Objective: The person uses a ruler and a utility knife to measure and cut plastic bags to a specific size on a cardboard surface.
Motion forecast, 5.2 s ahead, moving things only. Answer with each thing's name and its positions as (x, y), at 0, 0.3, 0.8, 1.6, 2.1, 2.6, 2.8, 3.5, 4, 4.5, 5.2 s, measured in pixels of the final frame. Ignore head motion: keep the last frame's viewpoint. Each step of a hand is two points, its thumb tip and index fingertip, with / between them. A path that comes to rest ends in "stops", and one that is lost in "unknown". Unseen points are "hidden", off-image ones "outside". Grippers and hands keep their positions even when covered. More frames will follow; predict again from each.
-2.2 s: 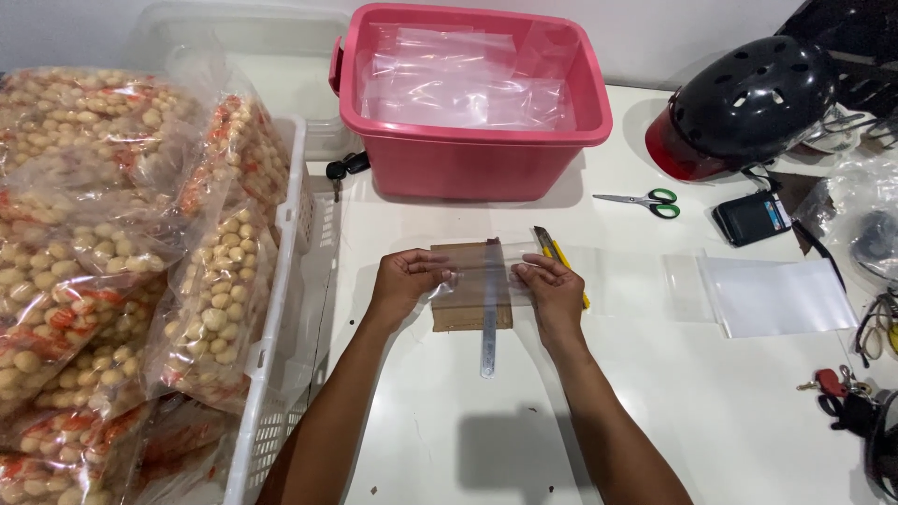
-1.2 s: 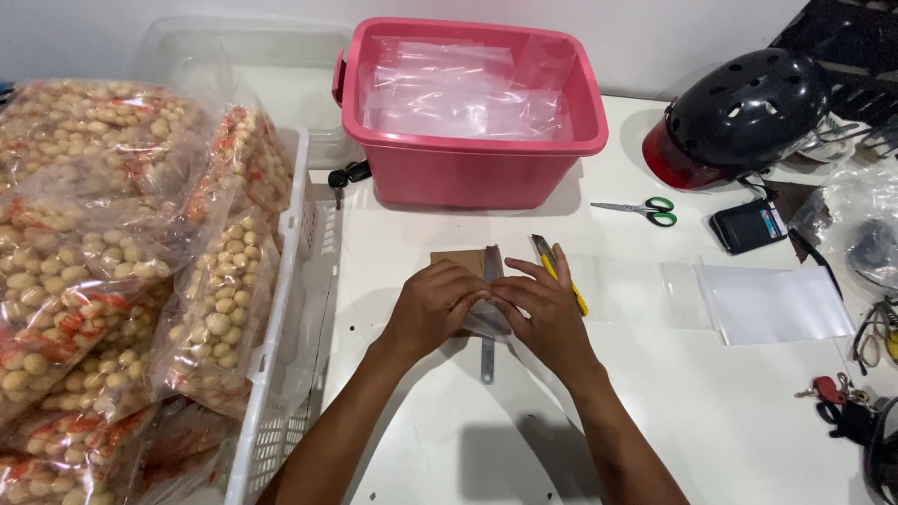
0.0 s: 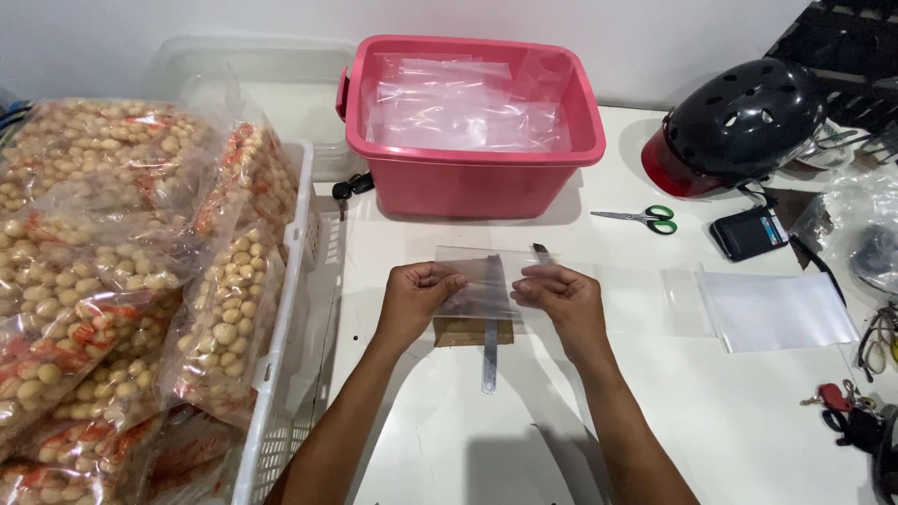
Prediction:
clear plastic bag piece: (488, 282) (488, 283) (488, 282) (487, 276) (474, 268) (483, 287) (484, 289) (467, 303) (498, 284) (609, 90) (444, 101)
left hand: (467, 280)/(465, 276) (467, 277)/(467, 271) (468, 281)/(470, 274) (446, 273)/(451, 270) (433, 266)/(440, 265) (449, 285)/(455, 279) (453, 288)/(458, 283) (430, 268)/(440, 267) (428, 273)/(439, 267) (448, 284)/(457, 283) (449, 280)/(457, 282)
right hand: (518, 287)/(524, 267) (520, 285)/(530, 259) (522, 280)/(527, 265) (451, 339)/(449, 299) (513, 290)/(520, 263) (514, 282)/(510, 269) (511, 289)/(509, 279) (497, 295)/(494, 291) (550, 279)/(547, 271) (638, 102)/(644, 93) (487, 121)/(488, 52)

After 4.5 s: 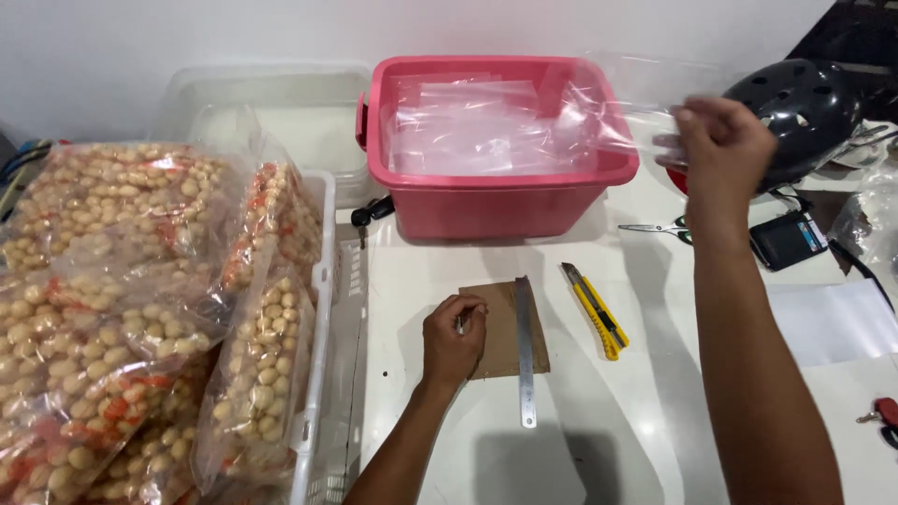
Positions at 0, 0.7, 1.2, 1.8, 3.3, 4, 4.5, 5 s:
clear plastic bag piece: (648, 105) (469, 121) (457, 122) (459, 141) hidden hidden hidden hidden
long clear plastic bag: (659, 323) (659, 323) (659, 323) (659, 323) (659, 323) (659, 323) (661, 341) (605, 346)
steel ruler: (525, 351) (525, 351) (525, 351) (525, 351) (525, 351) (535, 453) (543, 470) (543, 470)
yellow utility knife: (595, 310) (595, 310) (595, 310) (595, 310) (698, 445) (685, 450) stops
left hand: (478, 310)/(488, 309) (479, 306)/(488, 308) (478, 304)/(488, 306) (476, 301)/(485, 303) (487, 352)/(487, 322) (478, 344)/(485, 321) (483, 344)/(476, 316) (484, 347)/(464, 299)
right hand: (679, 116)/(686, 107) (515, 140)/(514, 69) (417, 158)/(428, 95) (459, 96)/(469, 61) (600, 413)/(606, 366) outside/(550, 501) (564, 336)/(580, 299) (535, 311)/(528, 301)

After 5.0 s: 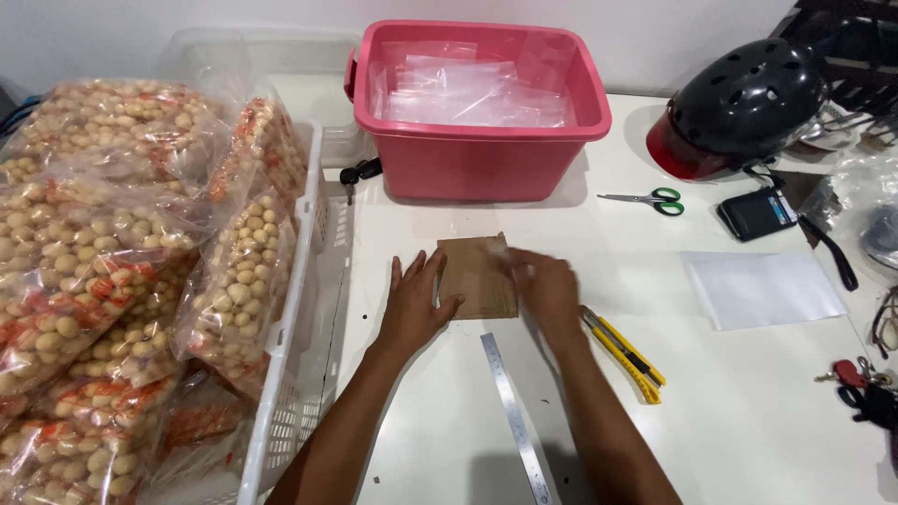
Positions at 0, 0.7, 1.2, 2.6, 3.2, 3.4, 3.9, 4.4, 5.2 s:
long clear plastic bag: (568, 281) (550, 275) (545, 273) (548, 269) (548, 267) (550, 267) (548, 263) (546, 266) (559, 263)
left hand: (461, 295)/(444, 251) (465, 295)/(456, 271) (464, 296)/(456, 271) (464, 297)/(465, 276) (473, 304)/(466, 275) stops
right hand: (511, 263)/(505, 255) (487, 245)/(481, 224) (475, 249)/(477, 226) (477, 301)/(475, 269) (505, 302)/(506, 261) (494, 324)/(494, 253) (496, 331)/(484, 242) (497, 325)/(498, 237) (554, 458)/(549, 414)

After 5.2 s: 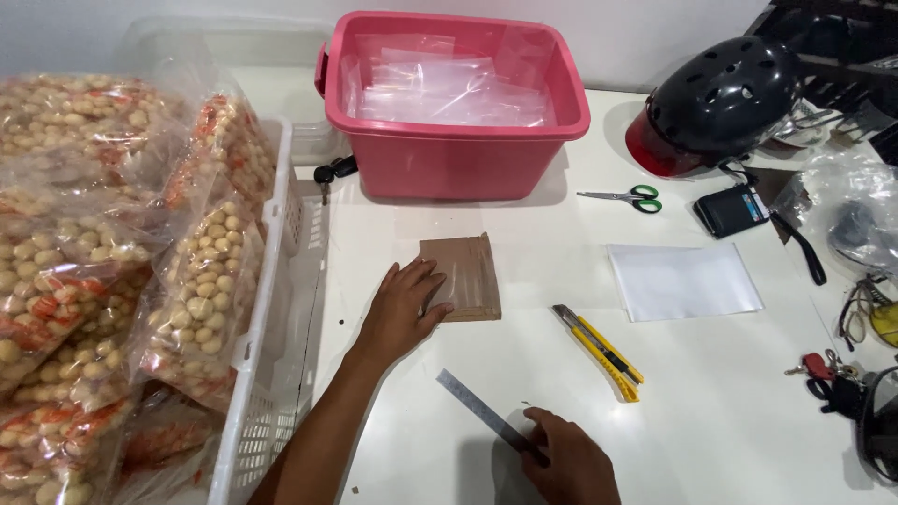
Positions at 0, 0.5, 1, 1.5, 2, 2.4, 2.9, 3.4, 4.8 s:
steel ruler: (498, 424) (502, 385) (484, 290) stops
yellow utility knife: (599, 351) (599, 351) (599, 351) (599, 351) (593, 337) (589, 327) (502, 274) (503, 276) (527, 337)
left hand: (450, 305)/(442, 276) (446, 304)/(441, 278) (444, 304)/(441, 276) (475, 280)/(476, 249) (483, 299)/(479, 252) (487, 315)/(478, 253) stops
right hand: (531, 459)/(527, 414) (539, 431)/(526, 409) (479, 311)/(477, 291) (472, 314)/(473, 291) (543, 306)/(547, 279) (575, 331)/(584, 339) (493, 263)/(500, 249) (495, 261)/(499, 248) (508, 315)/(510, 300)

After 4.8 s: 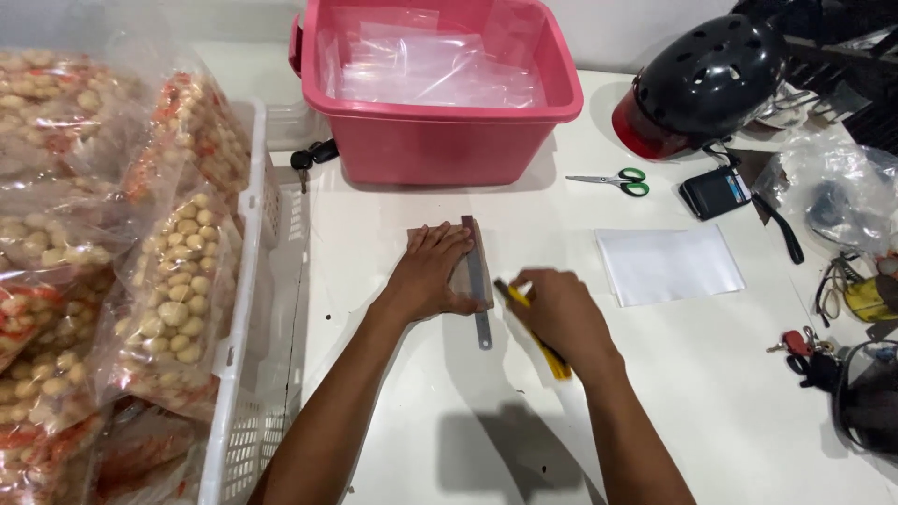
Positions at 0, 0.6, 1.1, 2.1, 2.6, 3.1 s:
yellow utility knife: (533, 330) (498, 261) (497, 258) (573, 308) (581, 297) (581, 297)
right hand: (508, 306)/(508, 290) (487, 243)/(491, 229) (484, 241)/(487, 233) (559, 303)/(577, 248) (488, 274)/(485, 243) (489, 276)/(485, 244)

